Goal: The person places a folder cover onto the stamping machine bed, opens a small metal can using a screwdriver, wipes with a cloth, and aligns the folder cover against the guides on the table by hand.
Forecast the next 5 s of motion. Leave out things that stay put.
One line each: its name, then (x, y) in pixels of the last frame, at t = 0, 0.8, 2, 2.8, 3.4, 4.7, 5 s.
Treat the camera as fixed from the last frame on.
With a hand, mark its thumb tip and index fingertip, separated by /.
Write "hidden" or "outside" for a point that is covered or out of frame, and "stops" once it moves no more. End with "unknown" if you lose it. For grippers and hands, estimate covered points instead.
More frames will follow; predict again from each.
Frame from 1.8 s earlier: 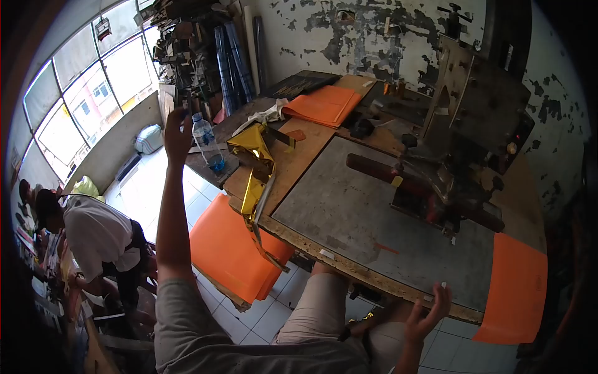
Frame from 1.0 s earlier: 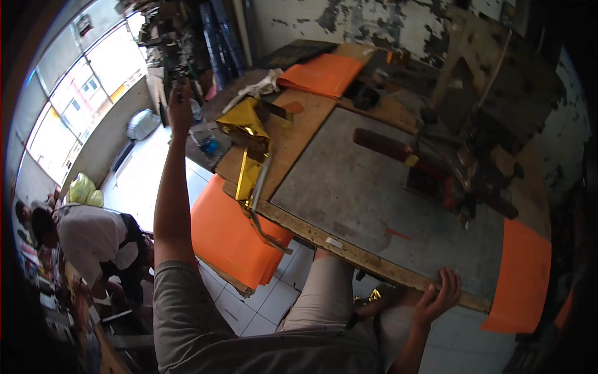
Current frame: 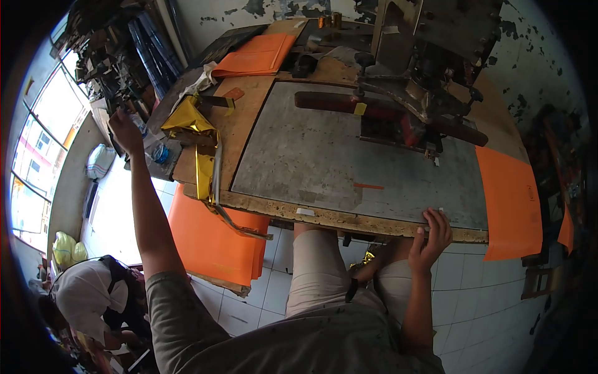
orange printed folder cover: (256, 54) (256, 54) (259, 51) (213, 25) (345, 216) (338, 178) (338, 178)
thin orange-brown strip: (368, 186) (368, 186) (356, 190) (381, 212) hidden (434, 211) (408, 193)
left hand: (122, 108)/(119, 111) (113, 105)/(100, 108) (226, 57)/(223, 60) (149, 7)/outside (351, 305)/(363, 300) (371, 229)/(367, 208) (360, 209)/(347, 169)
right hand: (422, 227)/(426, 213) (419, 230)/(425, 215) (367, 207)/(365, 186) (391, 225)/(387, 214) (429, 280)/(425, 272) (440, 217)/(437, 209) (416, 199)/(413, 191)

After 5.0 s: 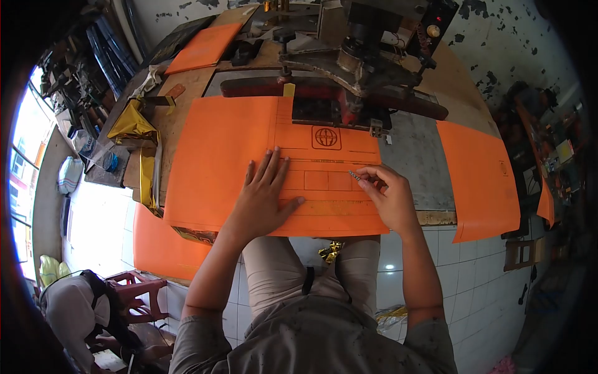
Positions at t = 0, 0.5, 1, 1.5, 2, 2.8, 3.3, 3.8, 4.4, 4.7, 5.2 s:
orange printed folder cover: (276, 166) (275, 159) (279, 156) (278, 155) (277, 154) (283, 155) stops
thin orange-brown strip: (356, 176) (329, 155) (329, 152) (317, 149) (313, 147) (335, 132) (339, 120) stops
left hand: (299, 199)/(283, 157) (305, 195)/(294, 149) (304, 194)/(298, 158) unknown
right hand: (361, 183)/(358, 174) (346, 164)/(340, 154) (343, 162)/(337, 157) (338, 163)/(330, 156) (340, 169)/(330, 157) (350, 181)/(352, 158) (351, 184)/(351, 156) (352, 185)/(353, 157) (351, 182)/(352, 151) (349, 184)/(353, 153) (350, 184)/(357, 152)

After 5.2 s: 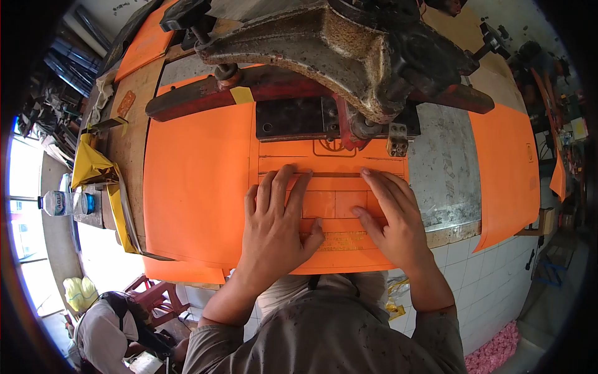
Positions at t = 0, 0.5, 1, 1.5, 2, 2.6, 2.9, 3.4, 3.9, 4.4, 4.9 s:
orange printed folder cover: (258, 180) (259, 181) (259, 178) (258, 179) (259, 179) (259, 166) stops
thin orange-brown strip: (336, 175) (335, 178) (338, 179) (339, 152) stops
left hand: (310, 223)/(304, 174) (311, 222)/(311, 175) (311, 221)/(312, 178) (312, 221)/(304, 170) (267, 226)/(260, 179) (270, 210)/(256, 160) (255, 220)/(245, 168) (236, 216)/(226, 166) (237, 211)/(228, 161) (221, 218)/(210, 173) (222, 205)/(207, 167)
right hand: (357, 212)/(366, 170) (355, 215)/(355, 174) (355, 213)/(359, 175) (357, 214)/(367, 175) (376, 233)/(391, 195) (381, 211)/(391, 171) (391, 216)/(398, 175) (403, 210)/(409, 170) (406, 204)/(410, 169) (406, 217)/(408, 180) (404, 206)/(409, 171)

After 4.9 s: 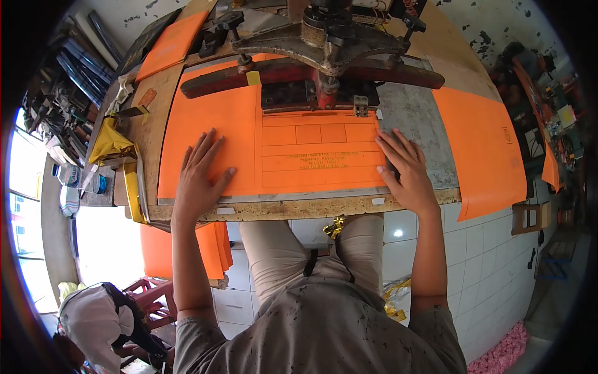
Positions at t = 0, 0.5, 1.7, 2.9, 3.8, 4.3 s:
orange printed folder cover: (263, 134) (263, 136) (259, 137) (259, 132) (253, 137) (282, 140)
left hand: (230, 169)/(220, 138) (221, 176)/(211, 152) (221, 178)/(208, 155) (219, 180)/(208, 155) (205, 195)/(202, 178) (217, 204)/(212, 183)

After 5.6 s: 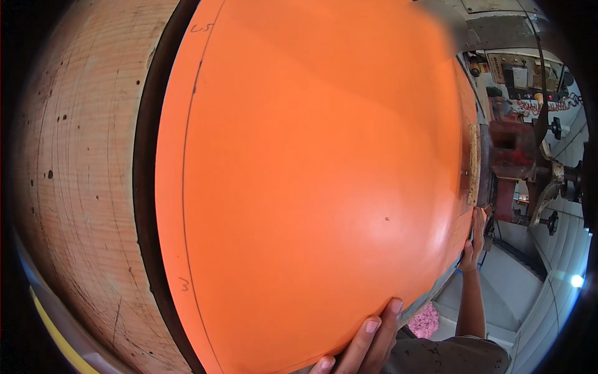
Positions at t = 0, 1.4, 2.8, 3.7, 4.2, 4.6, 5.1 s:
orange printed folder cover: (392, 178) (415, 173) (397, 188) (426, 218) stops
small yellow metal can: hidden hidden hidden hidden hidden (503, 154) (482, 223)
left hand: (392, 339)/(389, 303) (441, 305)/(450, 277) (424, 320)/(436, 302) (453, 347)/(439, 317) (460, 339)/(440, 317) (451, 333)/(449, 322) (438, 334)/(444, 326)
right hand: (468, 242)/(474, 214) (467, 244)/(482, 219) (459, 254)/(475, 233) (494, 110)/(498, 100) (475, 69)/(477, 68) (509, 159)/(503, 154) (484, 229)/(483, 227)

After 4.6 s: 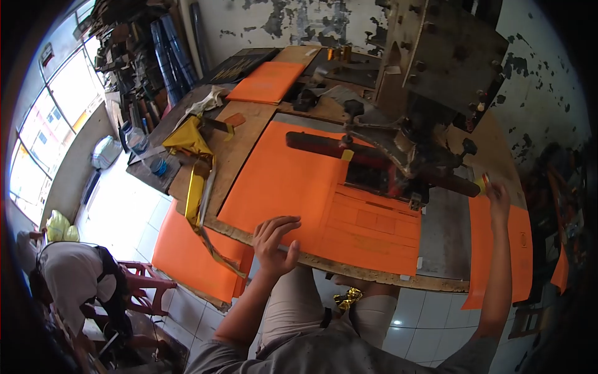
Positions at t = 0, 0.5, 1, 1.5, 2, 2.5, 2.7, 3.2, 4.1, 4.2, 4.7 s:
small yellow metal can: (484, 184) (454, 250) (456, 253) (375, 325) (383, 309) (358, 293) (341, 293) (367, 286) (451, 272) stops
screwdriver with yellow and black handle: hidden hidden hidden hidden (446, 132) (446, 132) (432, 130) (511, 192) (480, 313) (485, 311) (483, 307)
left hand: (300, 237)/(297, 225) (297, 240)/(295, 228) (328, 276)/(332, 263) (370, 336)/(388, 305) (383, 325)/(396, 287) (371, 309)/(368, 273) (354, 308)/(351, 271) (377, 304)/(372, 266) (451, 288)/(454, 257) stops
right hand: (489, 183)/(488, 185) (459, 256)/(461, 256) (460, 261)/(463, 262) (370, 343)/(376, 336) (438, 293)/(443, 283) (432, 151)/(423, 133) (424, 144)/(416, 129) (511, 205)/(515, 203) (483, 330)/(484, 319) (489, 328)/(489, 317) (485, 316)/(484, 305)

